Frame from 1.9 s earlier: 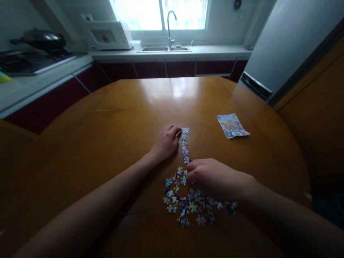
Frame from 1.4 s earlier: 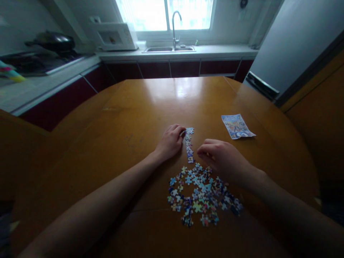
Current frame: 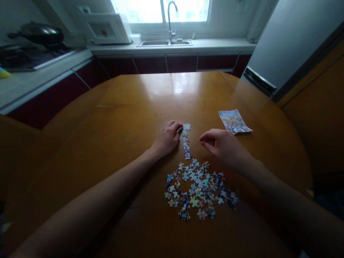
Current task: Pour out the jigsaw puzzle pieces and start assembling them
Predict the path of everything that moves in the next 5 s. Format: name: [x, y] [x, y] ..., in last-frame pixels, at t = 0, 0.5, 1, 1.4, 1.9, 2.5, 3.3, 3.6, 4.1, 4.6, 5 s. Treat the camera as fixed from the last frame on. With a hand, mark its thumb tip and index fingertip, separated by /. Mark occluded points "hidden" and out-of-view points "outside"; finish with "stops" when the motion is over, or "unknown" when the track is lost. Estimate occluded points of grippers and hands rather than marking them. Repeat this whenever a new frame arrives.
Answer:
light blue jigsaw piece: [193, 188] [193, 188] [193, 188] [193, 174] [193, 157] [192, 139] [192, 134] [192, 134] [196, 129] [196, 130] [187, 130]
whitish jigsaw piece: hidden hidden hidden hidden hidden hidden [184, 135] [184, 135] [179, 128] hidden hidden
left hand: [178, 131]/[184, 128] [178, 131]/[183, 128] [179, 131]/[183, 128] [178, 132]/[184, 128] [179, 132]/[183, 128] [178, 132]/[184, 128] [190, 138]/[190, 132] [190, 138]/[190, 133] [175, 129]/[182, 127] [177, 130]/[183, 131] [179, 133]/[185, 134]
right hand: [203, 142]/[199, 145] [200, 143]/[199, 146] [195, 161]/[193, 163] [195, 191]/[195, 196] [192, 191]/[189, 192] [194, 137]/[195, 138] [192, 136]/[194, 133] [192, 138]/[193, 134] [198, 131]/[198, 130] [198, 132]/[198, 131] [190, 130]/[189, 130]

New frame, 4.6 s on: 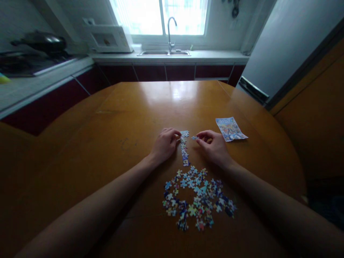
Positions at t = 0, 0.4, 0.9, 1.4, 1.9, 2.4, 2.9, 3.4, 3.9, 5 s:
light blue jigsaw piece: [195, 138] [186, 137] [187, 139] [187, 139] [187, 139] [187, 138] [188, 138] hidden hidden [185, 195]
right hand: [196, 140]/[197, 138] [189, 138]/[188, 137] [189, 139]/[188, 138] [190, 139]/[188, 138] [190, 139]/[187, 138] [190, 139]/[187, 138] [190, 137]/[190, 136] [194, 171]/[189, 176] [192, 192]/[192, 195] [211, 154]/[209, 158]

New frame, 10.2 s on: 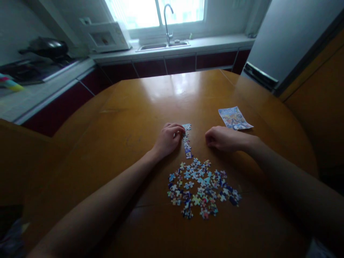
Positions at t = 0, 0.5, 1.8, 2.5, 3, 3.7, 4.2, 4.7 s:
pale multicolored jigsaw piece: [196, 161] [196, 161] [196, 161] [196, 161] [196, 161] [196, 161] [195, 161] [193, 153]
right hand: [213, 146]/[211, 148] [212, 145]/[210, 148] [205, 146]/[208, 146] [205, 146]/[208, 146] [204, 146]/[207, 146] [202, 149]/[199, 153] [201, 162]/[198, 161] [199, 153]/[196, 154]

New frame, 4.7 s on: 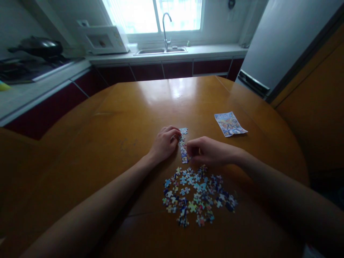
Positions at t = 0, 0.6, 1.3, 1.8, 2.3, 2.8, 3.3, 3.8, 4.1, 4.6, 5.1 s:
pale multicolored jigsaw piece: [190, 158] [186, 133] stops
right hand: [195, 157]/[192, 159] [186, 134]/[185, 134] [186, 134]/[184, 134] [187, 134]/[186, 135] [190, 136]/[187, 140] [190, 135]/[187, 137] [189, 135]/[186, 137] [190, 136]/[185, 136] [190, 135]/[186, 137] [192, 135]/[187, 134] [189, 136]/[187, 136]

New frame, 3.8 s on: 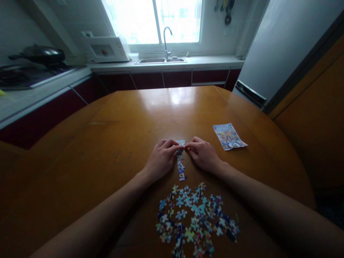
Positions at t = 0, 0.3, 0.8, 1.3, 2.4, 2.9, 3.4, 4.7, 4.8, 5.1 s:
left hand: [176, 151]/[185, 148] [175, 151]/[184, 148] [172, 149]/[178, 144] [178, 151]/[181, 145] [176, 149]/[179, 144] [172, 148]/[177, 147] [174, 149]/[179, 150] [171, 150]/[178, 146] stops

